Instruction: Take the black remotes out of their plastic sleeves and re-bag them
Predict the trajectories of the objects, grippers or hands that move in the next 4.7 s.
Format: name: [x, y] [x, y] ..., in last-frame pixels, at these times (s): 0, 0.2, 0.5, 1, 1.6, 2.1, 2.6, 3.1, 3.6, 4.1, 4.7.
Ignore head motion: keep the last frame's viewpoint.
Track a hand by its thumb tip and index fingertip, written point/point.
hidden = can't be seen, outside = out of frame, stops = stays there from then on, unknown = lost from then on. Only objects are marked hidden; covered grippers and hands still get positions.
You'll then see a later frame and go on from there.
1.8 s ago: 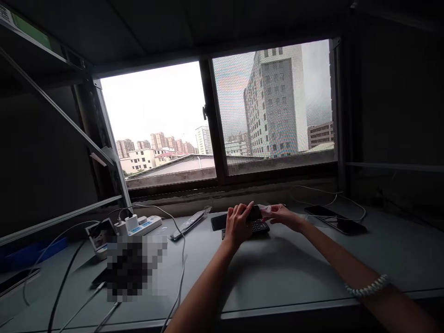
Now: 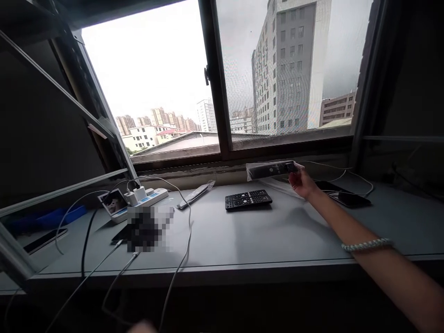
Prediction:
black remote control: [273, 170] [264, 173] [246, 178] [236, 182] [279, 174] [243, 190] [245, 197] [247, 205] stops
clear plastic sleeve: [271, 170] [264, 174] [252, 179] [248, 183] [232, 176] [237, 164] [235, 171] [226, 169] [228, 168] stops
right hand: [294, 166]/[296, 168] [289, 167]/[289, 168] [276, 170]/[272, 169] [268, 179]/[265, 180] [305, 160]/[299, 163] [264, 178]/[259, 179] [256, 209]/[253, 196] [264, 220]/[261, 208] [258, 216]/[257, 212] stops

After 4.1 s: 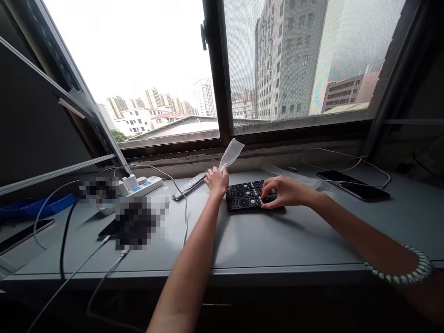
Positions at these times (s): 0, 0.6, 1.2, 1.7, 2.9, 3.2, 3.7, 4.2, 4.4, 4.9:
clear plastic sleeve: [230, 155] [231, 154] [278, 164] [273, 170] [293, 170] [295, 173] [290, 174] [285, 174] stops
left hand: [223, 169]/[221, 171] [224, 168]/[222, 170] [265, 171]/[258, 177] [255, 169]/[248, 177] [280, 191]/[279, 189] [273, 181]/[274, 182] [265, 178]/[267, 179] [288, 202]/[284, 199] [287, 196]/[285, 189] [205, 185]/[197, 179]
right hand: [264, 207]/[265, 203] [261, 207]/[262, 203] [277, 159]/[292, 145] [284, 159]/[296, 143] [311, 166]/[307, 164] [301, 164]/[304, 163] [295, 178]/[295, 176] [290, 169]/[289, 165] [289, 170]/[289, 167] [290, 172]/[287, 170]

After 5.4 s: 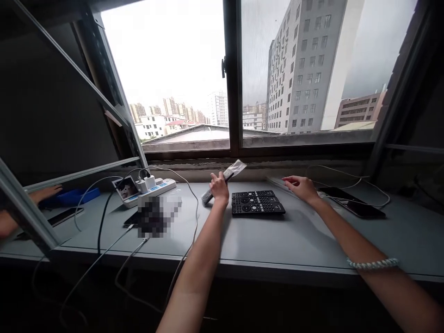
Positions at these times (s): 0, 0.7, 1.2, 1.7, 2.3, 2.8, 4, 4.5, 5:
black remote control: [220, 184] [240, 189] [237, 192] [237, 191] [243, 190] [250, 191] [251, 191] [247, 191] [245, 185]
clear plastic sleeve: [225, 179] [249, 186] [246, 187] [245, 187] [251, 187] [256, 188] [257, 190] [254, 190] [251, 185]
left hand: [229, 179]/[224, 177] [259, 189]/[252, 179] [255, 189]/[248, 182] [256, 188]/[248, 180] [263, 189]/[256, 180] [270, 194]/[265, 181] [271, 195]/[267, 183] [268, 195]/[264, 181] [257, 191]/[259, 179]
right hand: [286, 182]/[282, 180] [280, 179]/[279, 181] [280, 180]/[283, 183] [280, 178]/[280, 179] [279, 179]/[275, 181] [275, 181]/[277, 191] [275, 181]/[274, 185] [273, 185]/[271, 187] [272, 185]/[269, 186]

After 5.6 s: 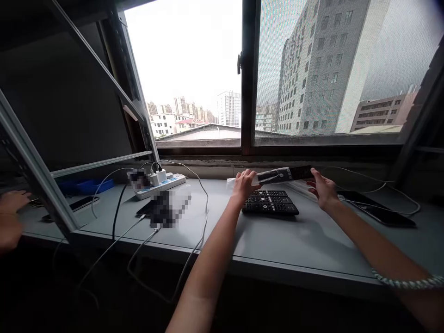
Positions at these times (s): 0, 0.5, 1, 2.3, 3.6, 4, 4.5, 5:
black remote control: [271, 209] [271, 209] [271, 209] [271, 209] [271, 209] [271, 209] [269, 195] [269, 196]
black remote control: [284, 174] [301, 185] [271, 200] [266, 219] [273, 201] [274, 201] [270, 203] [270, 203]
clear plastic sleeve: [259, 177] [260, 171] [282, 168] [240, 188] [219, 198] stops
black remote control: [268, 201] [268, 201] [268, 201] [268, 201] [268, 201] [268, 201] [269, 188] [267, 189]
black remote control: [266, 193] [266, 193] [266, 193] [266, 193] [263, 183] [269, 184] [266, 184] [265, 184]
left hand: [260, 186]/[258, 178] [252, 171]/[250, 175] [270, 178]/[266, 176] [247, 184]/[240, 174] [274, 193]/[263, 185] [271, 192]/[262, 187] [258, 187]/[254, 180] [264, 189]/[257, 185]
right hand: [310, 170]/[307, 175] [324, 173]/[317, 176] [286, 180]/[282, 179] [275, 230]/[260, 200] [276, 192]/[274, 184] [306, 191]/[303, 185] [281, 189]/[277, 185] [277, 194]/[277, 187]

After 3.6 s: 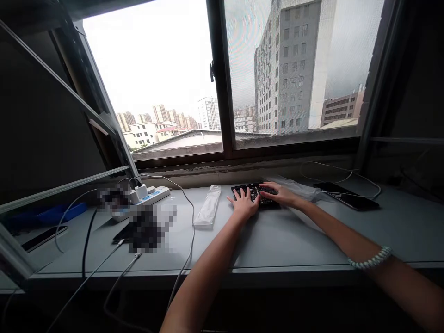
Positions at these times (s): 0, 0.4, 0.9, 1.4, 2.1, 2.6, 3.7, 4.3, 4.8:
black remote control: [256, 217] [256, 217] [254, 200] [255, 199] [260, 198] [260, 198] [256, 201] [235, 204] [217, 206]
black remote control: [260, 203] [261, 203] [257, 205] [258, 205] [261, 205] [261, 205] [260, 208] [232, 212] [221, 213]
clear plastic sleeve: [208, 206] [208, 206] [208, 206] [208, 206] [208, 206] [208, 206] [208, 206] [208, 206] [191, 212]
black remote control: [253, 205] [253, 205] [253, 193] [252, 193] [257, 192] [257, 192] [248, 194] [229, 197] [215, 200]
black remote control: [248, 187] [255, 186] [251, 187] [251, 187] [253, 187] [253, 187] [242, 187] [213, 193] [213, 193]
left hand: [260, 195]/[249, 188] [257, 195]/[249, 190] [245, 191]/[240, 185] [250, 192]/[243, 189] [225, 194]/[217, 187] [258, 191]/[248, 184] [271, 205]/[254, 190] [248, 208]/[231, 190] [201, 195]/[191, 196]
right hand: [261, 194]/[259, 186] [289, 188]/[285, 183] [266, 190]/[262, 186] [263, 195]/[263, 189] [286, 187]/[285, 185] [279, 185]/[277, 184] [254, 189]/[250, 185] [226, 194]/[223, 193] [218, 195]/[217, 192]

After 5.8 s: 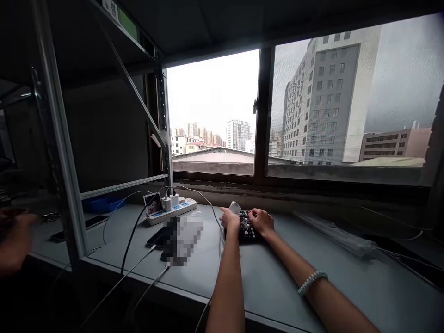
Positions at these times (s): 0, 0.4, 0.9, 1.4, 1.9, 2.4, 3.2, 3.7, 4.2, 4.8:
black remote control: [246, 238] [246, 238] [246, 238] [246, 238] [251, 237] [282, 236] [310, 202] [312, 195] [306, 199] [306, 200]
clear plastic sleeve: [231, 211] [243, 199] [274, 201] [267, 208] [248, 200] [246, 209] [248, 218] stops
left hand: [232, 216]/[226, 209] [246, 194]/[251, 190] [287, 208]/[296, 207] [270, 204]/[272, 201] [268, 207]/[275, 205] [261, 202]/[266, 204] [268, 215]/[274, 218] [267, 213]/[272, 216] [269, 215]/[274, 220] [269, 215]/[274, 220]
right hand: [250, 213]/[248, 215] [255, 208]/[251, 208] [327, 234]/[325, 221] [294, 228]/[287, 223] [262, 234]/[258, 231] [279, 244]/[278, 237] [307, 209]/[301, 200] [320, 211]/[301, 206] [318, 212]/[299, 207] [310, 209]/[302, 200]

